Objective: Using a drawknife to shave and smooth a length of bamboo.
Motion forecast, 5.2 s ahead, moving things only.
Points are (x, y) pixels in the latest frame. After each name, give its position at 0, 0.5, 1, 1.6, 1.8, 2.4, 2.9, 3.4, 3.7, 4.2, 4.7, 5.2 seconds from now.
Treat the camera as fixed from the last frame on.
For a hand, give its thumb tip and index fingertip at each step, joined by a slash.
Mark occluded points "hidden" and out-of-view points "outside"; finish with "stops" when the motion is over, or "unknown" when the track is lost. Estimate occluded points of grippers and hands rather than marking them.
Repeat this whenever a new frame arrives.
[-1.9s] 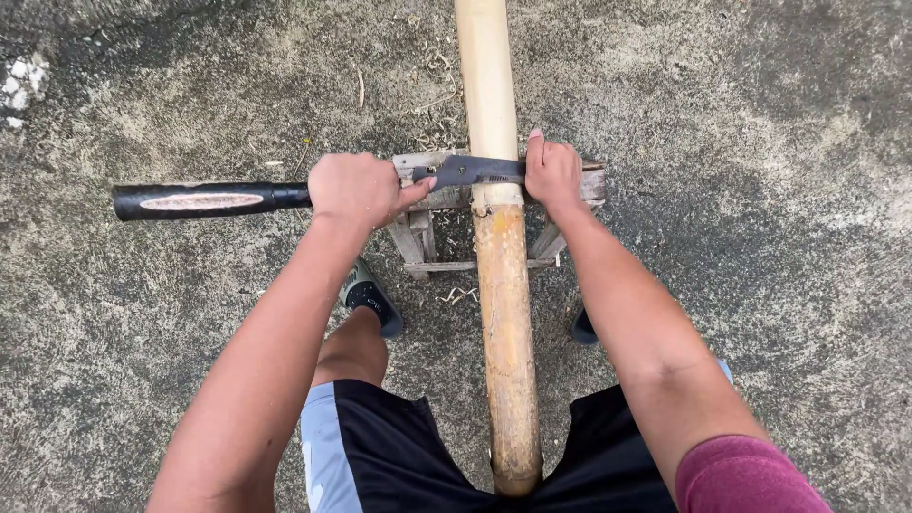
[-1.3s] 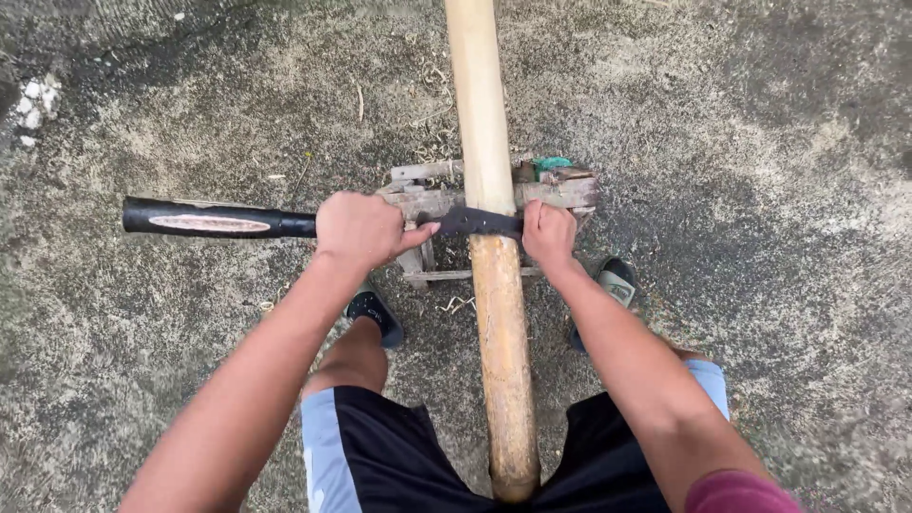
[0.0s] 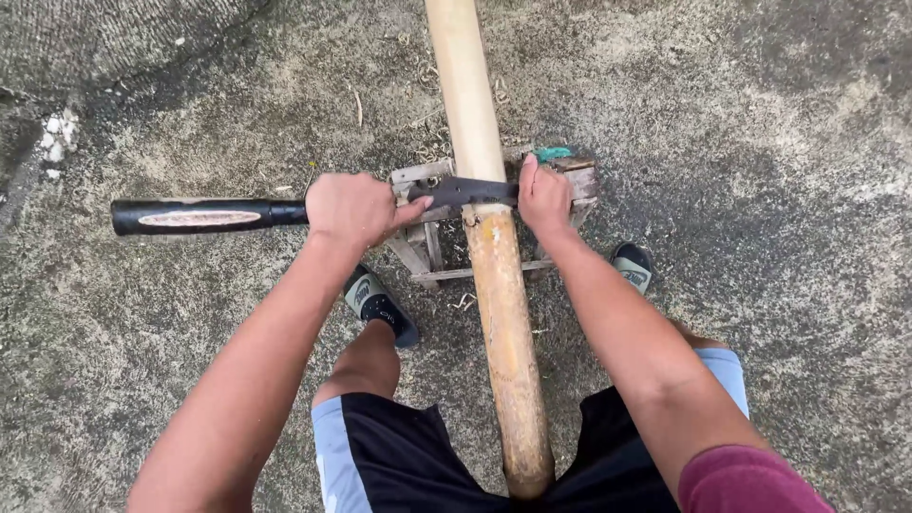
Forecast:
long black-handled blade (drawknife): (338, 208) (347, 233) (355, 247) (373, 297) (378, 325) (397, 374) (400, 417) (379, 365) (392, 410) (398, 428) (404, 422) (400, 434)
left hand: (431, 212)/(374, 227) (434, 230)/(377, 245) (437, 244)/(381, 257) (440, 297)/(390, 310) (442, 327)/(394, 339) (459, 385)/(417, 395) (458, 432)/(416, 440) (441, 374)/(399, 385) (452, 423)/(413, 428) (454, 435)/(418, 440) (458, 445)/(420, 449) (465, 456)/(425, 454)
right hand: (530, 165)/(530, 193) (530, 170)/(531, 198) (530, 188)/(529, 213) (534, 243)/(532, 265) (534, 272)/(532, 291) (538, 322)/(543, 337) (531, 371)/(540, 377) (519, 303)/(526, 319) (534, 359)/(539, 377) (538, 374)/(543, 390) (545, 370)/(550, 386) (544, 388)/(547, 404)

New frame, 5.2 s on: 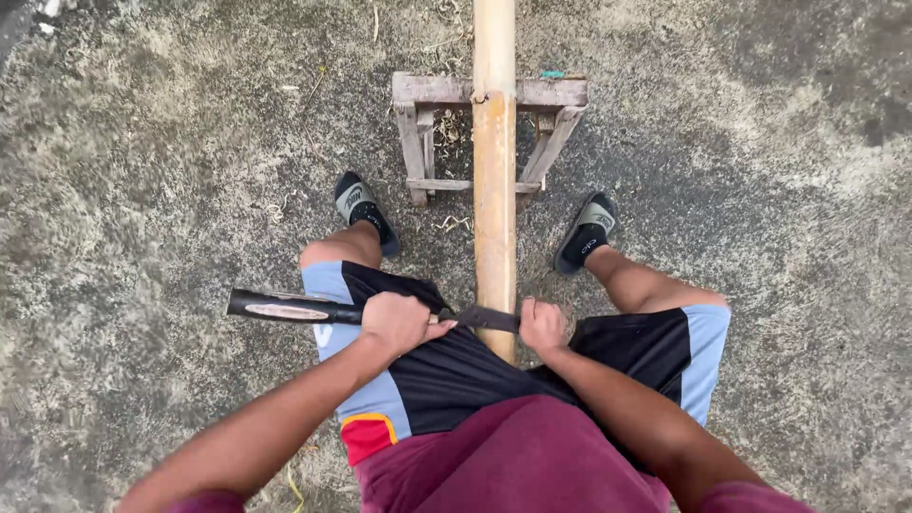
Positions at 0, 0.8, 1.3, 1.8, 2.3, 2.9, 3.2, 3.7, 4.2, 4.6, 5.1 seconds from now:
long black-handled blade (drawknife): (395, 316) (402, 308) (402, 315) (409, 316) (414, 285) (428, 154) (417, 128) (418, 121) (408, 98) (409, 103) (413, 105)
left hand: (461, 326)/(421, 327) (460, 320)/(422, 325) (462, 317)/(424, 318) (463, 322)/(427, 329) (464, 292)/(427, 299) (471, 148)/(430, 162) (515, 88)/(470, 108) (524, 83)/(481, 98) (512, 53)/(486, 89) (504, 53)/(479, 88) (499, 54)/(480, 89)
right hand: (531, 297)/(531, 316) (541, 278)/(538, 296) (538, 283)/(539, 302) (535, 287)/(537, 304) (546, 254)/(543, 275) (559, 110)/(563, 139) (560, 64)/(563, 97) (560, 54)/(560, 87) (554, 61)/(555, 93) stops

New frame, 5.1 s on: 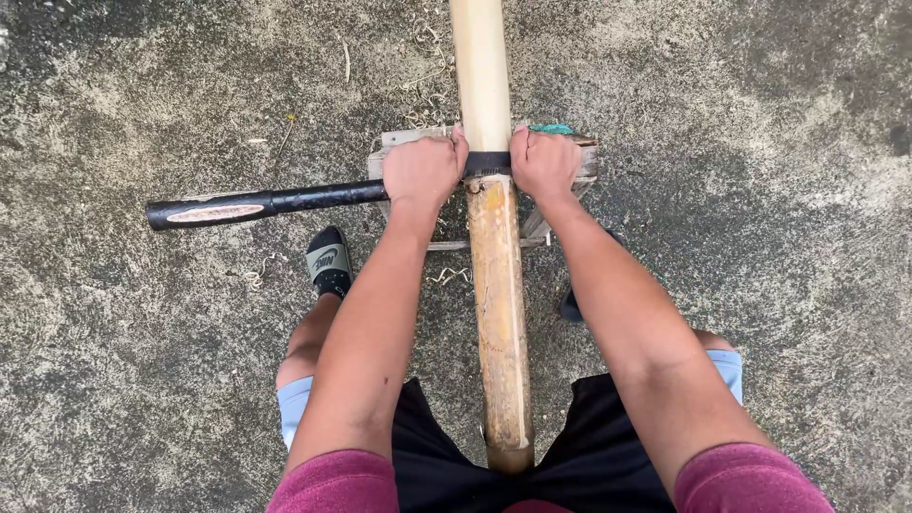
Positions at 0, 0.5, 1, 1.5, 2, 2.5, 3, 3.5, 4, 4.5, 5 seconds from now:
long black-handled blade (drawknife): (365, 191) (365, 192) (365, 194) (368, 196) (370, 201) (367, 218) (350, 169) (366, 221) (355, 168) (363, 220) (365, 195)
left hand: (460, 131)/(442, 165) (457, 129)/(439, 166) (457, 130)/(440, 169) (455, 131)/(441, 169) (453, 135)/(439, 173) (463, 169)/(444, 195) (458, 115)/(435, 150) (469, 172)/(446, 200) (474, 116)/(449, 150) (472, 172)/(448, 201) (465, 143)/(443, 174)
right hand: (521, 124)/(525, 154) (519, 124)/(523, 151) (516, 125)/(522, 156) (514, 125)/(521, 154) (512, 124)/(520, 154) (519, 163)/(522, 189) (521, 112)/(521, 142) (525, 169)/(526, 196) (531, 119)/(529, 149) (529, 170)/(528, 199) (526, 144)/(525, 170)

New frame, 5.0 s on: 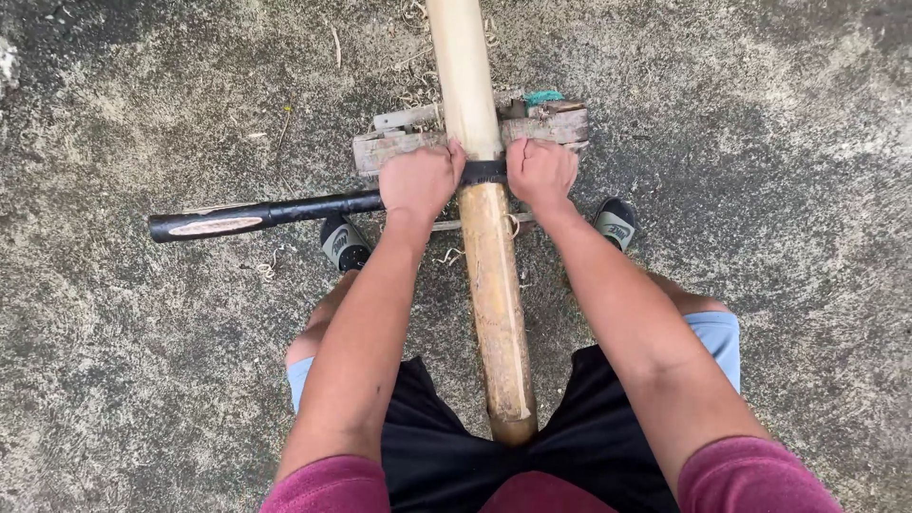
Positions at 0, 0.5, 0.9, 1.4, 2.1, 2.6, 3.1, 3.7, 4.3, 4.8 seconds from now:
long black-handled blade (drawknife): (362, 202) (381, 297) (363, 214) (359, 191) (377, 318) (348, 175) (356, 220) (382, 324) (381, 303) (360, 162)
left hand: (454, 143)/(437, 174) (465, 246)/(449, 270) (453, 157)/(435, 184) (458, 131)/(439, 161) (473, 264)/(454, 289) (467, 119)/(443, 152) (465, 168)/(443, 198) (483, 285)/(463, 306) (478, 265)/(456, 286) (451, 103)/(429, 135)
right hand: (518, 137)/(521, 163) (523, 238)/(527, 259) (514, 145)/(520, 172) (518, 124)/(522, 150) (524, 256)/(528, 276) (522, 116)/(525, 144) (520, 163)/(521, 188) (529, 282)/(529, 299) (523, 257)/(529, 275) (506, 93)/(512, 123)

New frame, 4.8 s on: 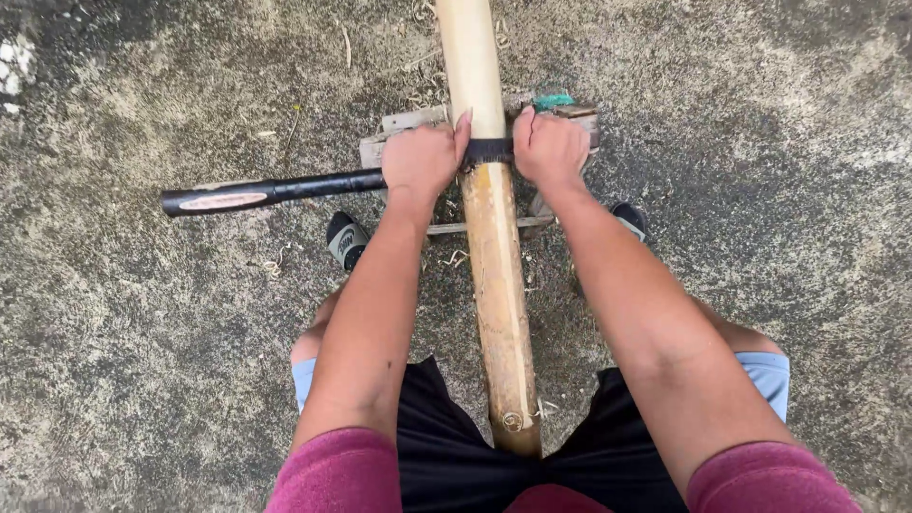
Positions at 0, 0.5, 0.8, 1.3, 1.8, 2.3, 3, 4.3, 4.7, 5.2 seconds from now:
long black-handled blade (drawknife): (373, 180) (387, 247) (399, 289) (408, 324) (418, 362) (422, 400) (421, 376) (413, 338) (427, 408) (417, 343)
left hand: (468, 121)/(444, 153) (472, 196)/(451, 220) (482, 244)/(463, 264) (490, 285)/(471, 301) (501, 327)/(479, 340) (503, 366)/(481, 381) (505, 344)/(484, 359) (499, 294)/(479, 314) (512, 369)/(487, 383) (515, 315)/(487, 332)
right hand: (525, 111)/(530, 141) (529, 185)/(536, 211) (536, 234)/(543, 254) (543, 278)/(548, 297) (553, 317)/(555, 334) (554, 360)/(558, 376) (553, 332)/(558, 348) (546, 281)/(552, 299) (556, 357)/(560, 374) (550, 294)/(558, 310)

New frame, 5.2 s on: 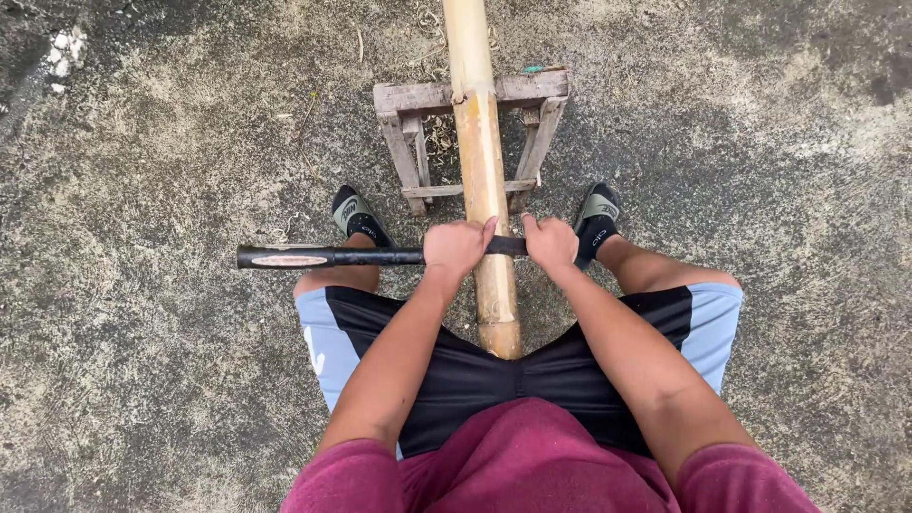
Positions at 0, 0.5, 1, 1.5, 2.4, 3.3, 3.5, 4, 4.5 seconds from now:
long black-handled blade (drawknife): (406, 256) (415, 298) (416, 298) (416, 304) (413, 303) (412, 125) (410, 105) (408, 102) (409, 115)
left hand: (494, 223)/(470, 246) (501, 267)/(476, 286) (502, 273)/(476, 292) (498, 275)/(475, 292) (489, 263)/(469, 284) (478, 68)/(465, 102) (476, 48)/(462, 84) (473, 43)/(461, 82) (472, 62)/(462, 97)
right hand: (527, 216)/(535, 237) (537, 262)/(541, 282) (538, 271)/(541, 290) (541, 273)/(543, 290) (529, 259)/(534, 270) (525, 61)/(534, 82) (523, 40)/(531, 62) (520, 38)/(529, 63) (523, 60)/(532, 82)

